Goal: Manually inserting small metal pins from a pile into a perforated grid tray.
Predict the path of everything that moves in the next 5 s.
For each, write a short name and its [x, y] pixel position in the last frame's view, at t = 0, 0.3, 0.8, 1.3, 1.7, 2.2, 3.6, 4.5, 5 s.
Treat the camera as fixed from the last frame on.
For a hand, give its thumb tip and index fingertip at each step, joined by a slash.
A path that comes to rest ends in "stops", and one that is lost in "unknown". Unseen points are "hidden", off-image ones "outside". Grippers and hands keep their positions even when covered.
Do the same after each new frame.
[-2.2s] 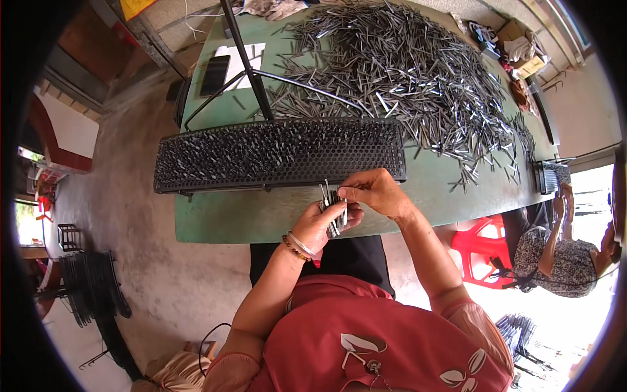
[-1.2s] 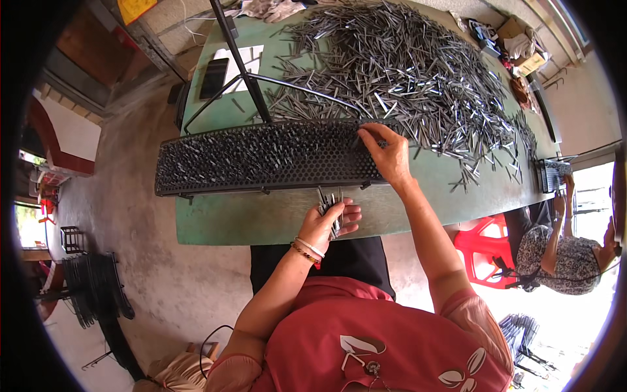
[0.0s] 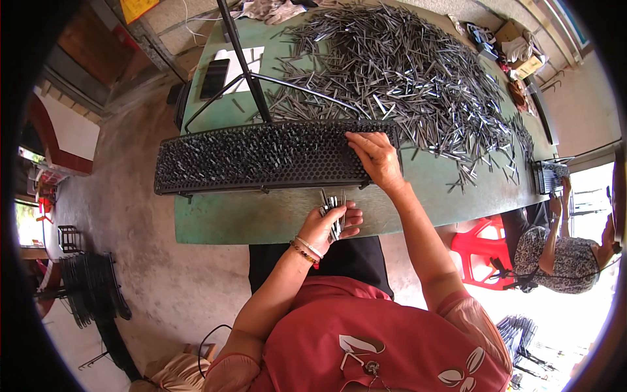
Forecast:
right hand: [354, 147]/[350, 135] [358, 143]/[355, 134] [360, 143]/[359, 136] [355, 148]/[357, 145] [357, 146]/[360, 143] [355, 145]/[359, 143] [369, 138]/[372, 138] [347, 186]/[346, 185] [373, 141]/[375, 134]

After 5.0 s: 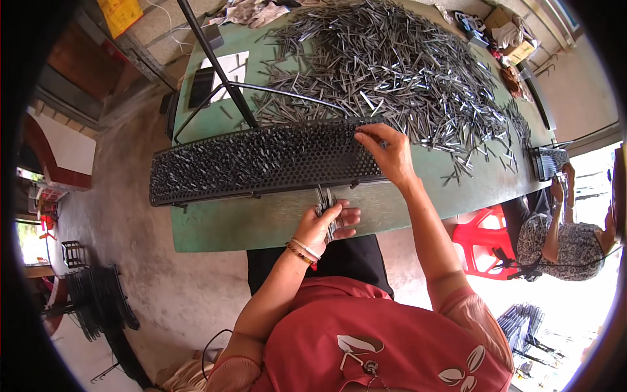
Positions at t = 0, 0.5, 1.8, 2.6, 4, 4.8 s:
bundle of metal pins: [326, 207] [327, 210] [328, 206] [331, 203] [333, 203] [342, 198]
left hand: [339, 205]/[346, 204] [337, 208]/[346, 205] [340, 203]/[351, 198] [343, 198]/[352, 198] [345, 201]/[356, 195] [353, 196]/[363, 194]
right hand: [360, 139]/[362, 132] [356, 138]/[358, 131] [351, 178]/[350, 177] [359, 141]/[361, 134] [363, 144]/[366, 138] [379, 134]/[381, 129]

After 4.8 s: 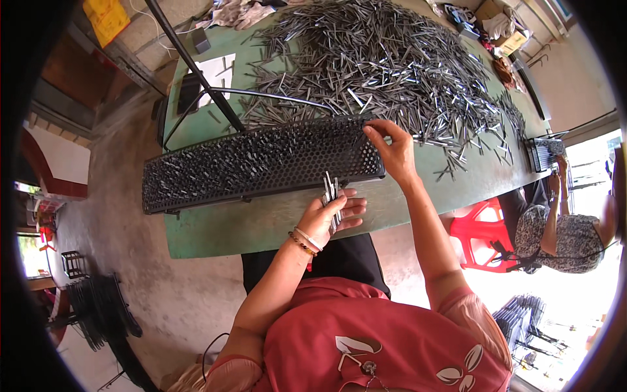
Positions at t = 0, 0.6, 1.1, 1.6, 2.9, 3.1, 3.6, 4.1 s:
bundle of metal pins: [332, 199] [330, 203] [330, 203] [325, 199] [343, 188] [343, 188] [345, 190] [341, 194]
left hand: [343, 197]/[354, 193] [341, 201]/[352, 198] [341, 201]/[352, 197] [337, 197]/[347, 194] [358, 186]/[364, 186] [357, 186]/[362, 187] [355, 185]/[364, 187] [349, 186]/[361, 189]
right hand: [368, 132]/[369, 126] [359, 140]/[358, 132] [362, 137]/[362, 130] [359, 139]/[360, 132] [365, 166]/[360, 168] [366, 165]/[361, 166] [370, 128]/[367, 121] [366, 136]/[366, 128]

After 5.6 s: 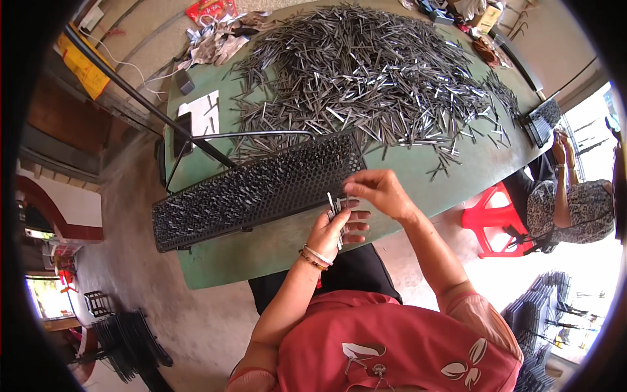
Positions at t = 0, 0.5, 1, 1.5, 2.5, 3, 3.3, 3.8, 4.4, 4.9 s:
thin metal pin: hidden hidden hidden hidden hidden [346, 203] [347, 175] hidden hidden hidden
right hand: [349, 186]/[347, 181] [361, 134]/[361, 128] [354, 150]/[355, 142] [353, 192]/[350, 190] [353, 151]/[355, 143] [346, 199]/[348, 201] [355, 165]/[356, 164] [351, 152]/[353, 144] stops

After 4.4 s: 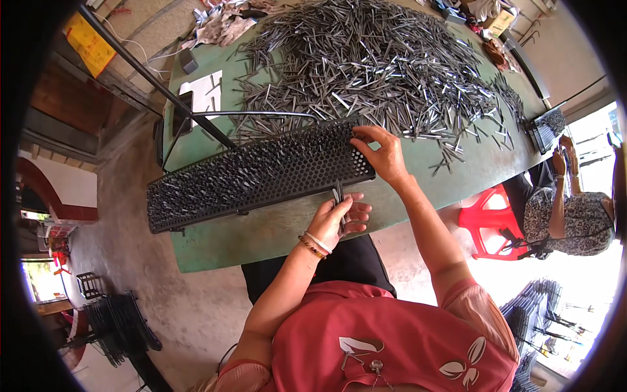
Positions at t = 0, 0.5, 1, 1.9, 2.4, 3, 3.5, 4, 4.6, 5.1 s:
bundle of metal pins: [339, 201] [336, 203] [331, 209] [307, 221] [309, 225] [311, 225] [311, 226] [310, 225] [303, 215] [305, 209]
left hand: [348, 198]/[360, 197] [342, 197]/[356, 195] [337, 198]/[352, 196] [311, 218]/[320, 208] [312, 224]/[323, 211] [312, 221]/[324, 213] [312, 218]/[325, 214] [312, 216]/[325, 212] [309, 213]/[320, 208] [310, 206]/[324, 200]
right hand: [355, 143]/[356, 134] [357, 142]/[356, 134] [351, 166]/[351, 161] [299, 153]/[298, 142] [297, 154]/[295, 144] [298, 156]/[296, 145] [297, 160]/[292, 152] [297, 158]/[293, 151] [300, 197]/[301, 193] [317, 168]/[319, 163]

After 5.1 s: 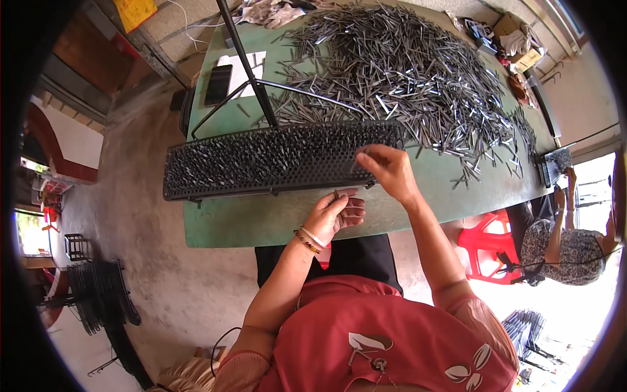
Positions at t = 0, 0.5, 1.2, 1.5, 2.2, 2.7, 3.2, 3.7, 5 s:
left hand: [345, 196]/[358, 193] [349, 202]/[362, 199] [350, 204]/[363, 201] [349, 204]/[362, 195] [347, 188]/[353, 177] [331, 171]/[339, 151] [328, 159]/[339, 139] [357, 71]/[343, 57] [414, 59]/[392, 53]
right hand: [361, 160]/[360, 157] [347, 147]/[348, 140] [349, 151]/[350, 146] [350, 151]/[350, 146] [367, 141]/[368, 134] [356, 148]/[358, 140] [366, 155]/[368, 147] [442, 175]/[445, 171] [438, 179]/[441, 174]

